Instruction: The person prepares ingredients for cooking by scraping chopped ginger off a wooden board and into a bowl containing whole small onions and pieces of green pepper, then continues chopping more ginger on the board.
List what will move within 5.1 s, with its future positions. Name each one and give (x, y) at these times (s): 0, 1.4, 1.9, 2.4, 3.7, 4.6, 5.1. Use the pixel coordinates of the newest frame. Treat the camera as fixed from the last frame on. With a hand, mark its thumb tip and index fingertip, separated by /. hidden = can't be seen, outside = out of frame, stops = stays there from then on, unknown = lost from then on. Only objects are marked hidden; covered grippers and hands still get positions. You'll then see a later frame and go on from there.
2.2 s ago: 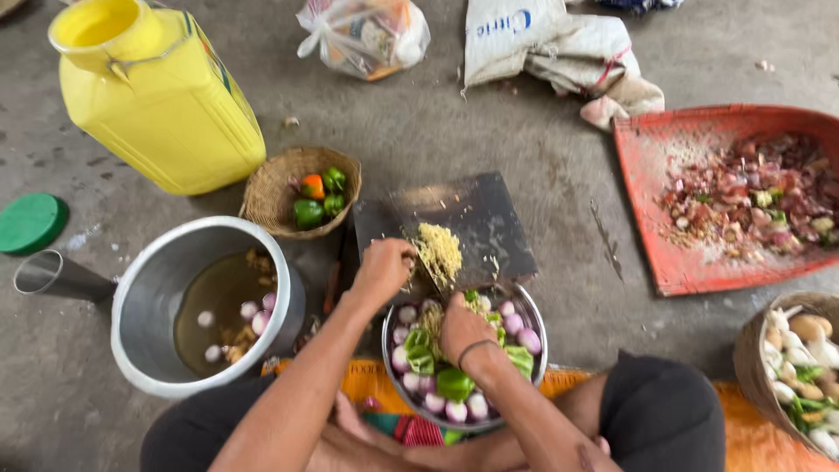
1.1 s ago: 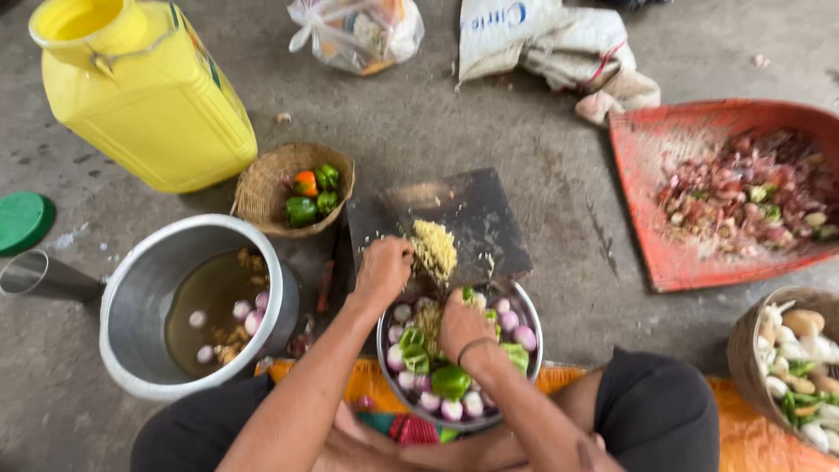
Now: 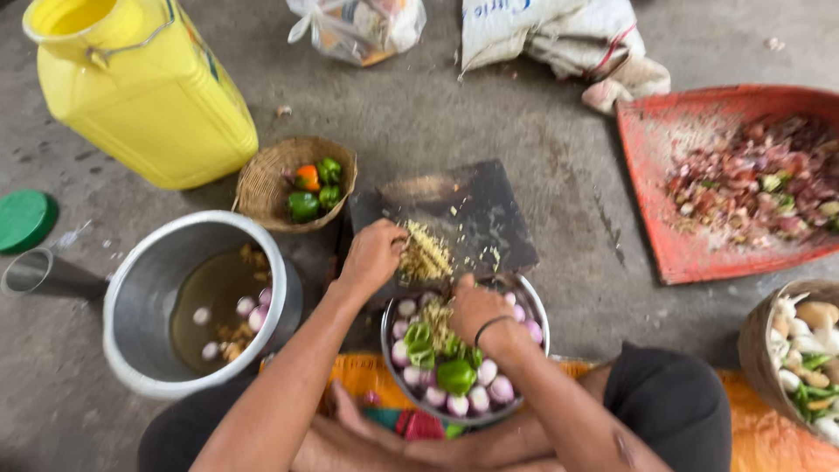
kitchen knife with red handle: (442, 266) (452, 257) (442, 263) (425, 280) (437, 276) (424, 277) (444, 272)
left hand: (398, 253)/(402, 243) (414, 256)/(417, 240) (419, 256)/(420, 238) (404, 254)/(406, 246) (401, 256)/(402, 240) (372, 255)/(378, 229) (399, 268)/(412, 250)
right hand: (464, 307)/(471, 297) (476, 310)/(490, 296) (465, 315)/(473, 301) (445, 321)/(453, 307) (462, 317)/(470, 304) (449, 313)/(457, 303) (473, 311)/(483, 290)

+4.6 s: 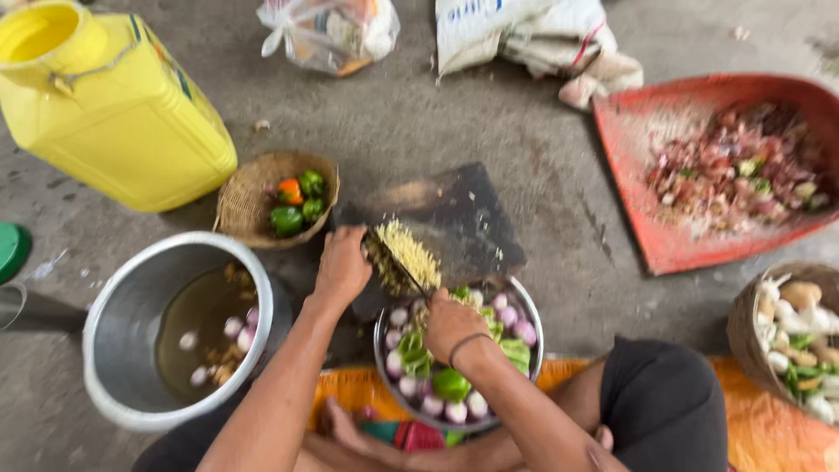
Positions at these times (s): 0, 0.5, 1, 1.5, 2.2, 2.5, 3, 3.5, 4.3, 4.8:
kitchen knife with red handle: (413, 281) (433, 275) (426, 280) (411, 286) (427, 282) (419, 272) (408, 291) (401, 289) (466, 258) (428, 269)
left hand: (359, 262)/(364, 235) (387, 274)/(400, 254) (390, 276)/(393, 262) (389, 265)/(389, 259) (390, 250)/(398, 232) (392, 273)/(390, 265) (380, 273)/(380, 267) (379, 276)/(378, 270) (376, 267)/(381, 248) (385, 263)/(392, 248)
right hand: (440, 315)/(449, 305) (464, 312)/(473, 290) (445, 320)/(456, 303) (432, 326)/(439, 308) (443, 320)/(457, 296) (439, 319)/(453, 300) (429, 336)/(440, 320) (423, 332)/(432, 315) (471, 308)/(485, 317) (458, 320)/(467, 301)

